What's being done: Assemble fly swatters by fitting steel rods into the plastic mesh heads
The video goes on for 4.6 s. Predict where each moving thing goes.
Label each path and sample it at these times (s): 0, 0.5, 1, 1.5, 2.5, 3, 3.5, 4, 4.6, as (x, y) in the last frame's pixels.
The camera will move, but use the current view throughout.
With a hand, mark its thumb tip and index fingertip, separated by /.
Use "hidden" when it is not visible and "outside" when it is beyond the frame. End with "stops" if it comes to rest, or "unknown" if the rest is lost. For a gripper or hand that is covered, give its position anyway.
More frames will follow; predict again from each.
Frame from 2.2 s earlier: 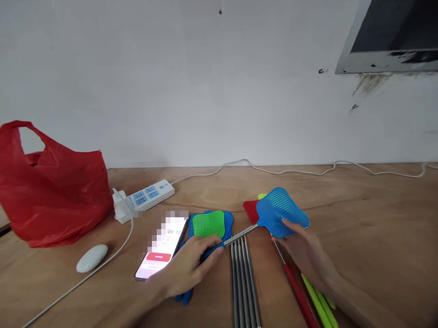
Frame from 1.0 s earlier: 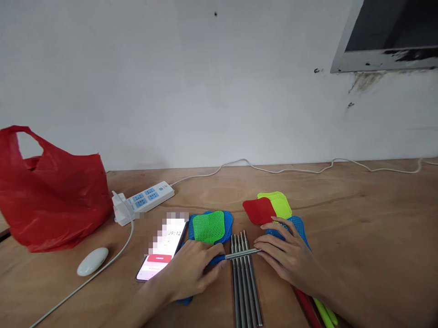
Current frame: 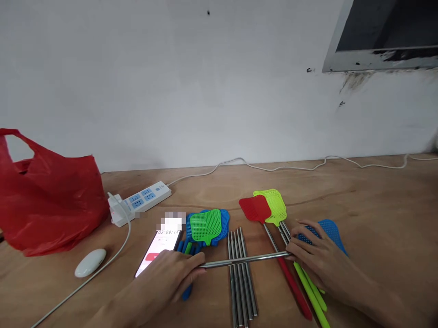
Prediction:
blue mesh swatter head: (325, 237) (320, 225) (294, 239) (281, 240) (281, 267) (287, 228) (256, 218) (243, 229) (208, 217)
telescopic steel rod: (245, 260) (236, 253) (237, 265) (232, 255) (231, 285) (221, 247) (217, 244) (225, 252) (225, 252)
blue handle grip: (193, 261) (182, 263) (213, 269) (205, 265) hidden hidden (210, 291) (223, 293) (223, 293)
left hand: (202, 267)/(192, 278) (192, 267)/(188, 273) (220, 272)/(213, 279) (212, 268)/(208, 275) (238, 283)/(236, 295) (224, 249)/(222, 264) (225, 232)/(218, 241) (221, 230)/(221, 240) (197, 212)/(196, 225)
right hand: (298, 250)/(288, 258) (287, 243)/(283, 254) (251, 258)/(258, 265) (280, 227)/(278, 207) (289, 240)/(285, 253) (285, 222)/(286, 225) (263, 214)/(268, 220) (255, 222)/(259, 234) (255, 223)/(251, 229)

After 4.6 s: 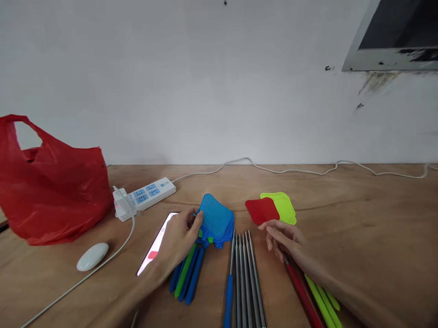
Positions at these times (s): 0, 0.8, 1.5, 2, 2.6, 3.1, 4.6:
blue mesh swatter head: (215, 217) (210, 224) stops
telescopic steel rod: (232, 253) (233, 251) (241, 237) (265, 245) (276, 235) (288, 232) (288, 251)
blue handle grip: (228, 301) (229, 297) (224, 278) (229, 263) (227, 269) (231, 268) hidden
left hand: (203, 210)/(202, 224) (233, 286)/(217, 295) (232, 265)/(221, 279) (237, 262)/(236, 266) (243, 251)/(225, 281) (238, 266)/(223, 276) (208, 258)/(214, 255)
right hand: (265, 226)/(259, 232) (270, 226)/(264, 234) (271, 226)/(264, 233) (267, 244)/(262, 245) (291, 222)/(287, 226) (297, 210)/(295, 219) (283, 217)/(286, 233)

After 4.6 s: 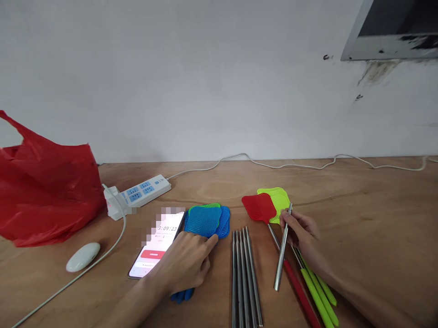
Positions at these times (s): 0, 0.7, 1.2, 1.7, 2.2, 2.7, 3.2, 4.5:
telescopic steel rod: (283, 247) (275, 272) (262, 275) (261, 274) (254, 269) (254, 267) (255, 261) (264, 282)
left hand: (202, 256)/(209, 253) (214, 264)/(217, 268) (219, 275)/(220, 279) outside/(213, 290) outside/(226, 292) outside/(229, 291) (247, 327)/(233, 284) (237, 276)/(226, 282)
right hand: (279, 212)/(282, 229) (270, 227)/(269, 227) (265, 262)/(274, 265) (266, 318)/(273, 287) outside/(261, 283) (261, 327)/(264, 285) (262, 314)/(264, 280) (274, 232)/(272, 229)

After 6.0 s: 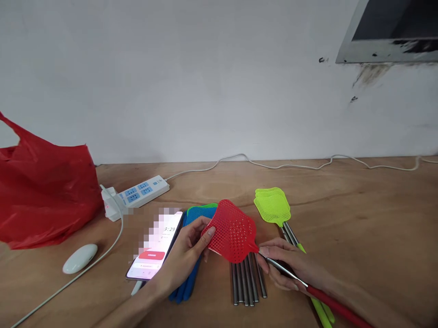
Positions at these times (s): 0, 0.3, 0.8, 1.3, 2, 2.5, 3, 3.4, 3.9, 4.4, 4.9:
red mesh swatter head: (231, 231) (231, 233) (228, 232) (206, 224) (231, 240) (202, 214) (201, 214) (195, 216) (217, 224) (233, 238) (193, 177)
telescopic steel rod: (283, 270) (283, 272) (277, 269) (262, 250) (266, 269) (261, 249) (253, 253) (260, 261) (275, 288) (281, 307) (302, 317)
red handle grip: (338, 308) (334, 308) (330, 308) hidden hidden outside outside (344, 318) outside stops
left hand: (219, 228)/(219, 236) (220, 228)/(220, 238) (223, 228)/(217, 242) (201, 220)/(201, 231) (227, 237)/(222, 245) (195, 207)/(193, 217) (195, 209)/(193, 218) (189, 210)/(189, 217) (209, 215)/(208, 225) (228, 223)/(222, 236) (209, 183)/(208, 199)
right hand: (258, 246)/(265, 274) (257, 248)/(260, 278) (255, 251)/(254, 281) (277, 259)/(277, 281) (264, 264)/(258, 280) (286, 268)/(290, 298) (271, 267)/(284, 301) (276, 242)/(279, 270) (251, 275)/(266, 298) (245, 263)/(258, 290) (267, 265)/(279, 300)

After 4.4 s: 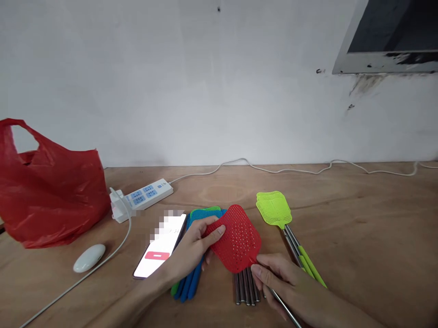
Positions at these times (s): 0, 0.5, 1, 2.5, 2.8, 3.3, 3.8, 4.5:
red mesh swatter head: (235, 239) (197, 181) (214, 224) (224, 225) stops
telescopic steel rod: (280, 302) (298, 310) (298, 274) (286, 258) (285, 259) (253, 254) (245, 252) (250, 270)
red handle grip: (321, 317) (321, 317) (321, 317) (204, 266) (208, 262) hidden hidden (210, 262)
left hand: (231, 224)/(225, 237) (213, 187)/(212, 202) (216, 208)/(212, 208) (200, 277)/(192, 287) (205, 270)/(194, 285) (235, 251)/(229, 265) (227, 264)/(222, 275) (216, 289)/(213, 295)
right hand: (247, 262)/(259, 288) (267, 264)/(279, 297) (267, 223)/(271, 243) (278, 211)/(282, 222) (278, 210)/(279, 222) (272, 218)/(263, 224) (257, 247)/(253, 244) (283, 255)/(289, 270)

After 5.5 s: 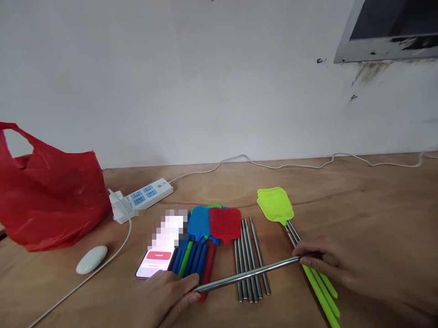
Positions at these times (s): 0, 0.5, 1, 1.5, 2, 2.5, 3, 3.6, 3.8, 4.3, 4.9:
telescopic steel rod: (248, 274) (252, 286) (252, 292) (254, 283) (305, 258) (274, 259) (271, 259) (264, 251) stops
lime green fly swatter: (276, 206) (276, 206) (276, 206) (276, 206) (276, 206) (276, 206) (276, 206) (276, 206) (276, 206) (274, 195) (252, 205)
right hand: (300, 259)/(296, 265) (315, 271)/(306, 269) (290, 282)/(297, 302) (275, 277)/(276, 293) (287, 206)/(290, 223) (263, 217)/(269, 225) (270, 258)/(282, 265) (276, 228)/(284, 235) (284, 230)/(293, 237) (280, 219)/(288, 230) (273, 226)/(283, 241)

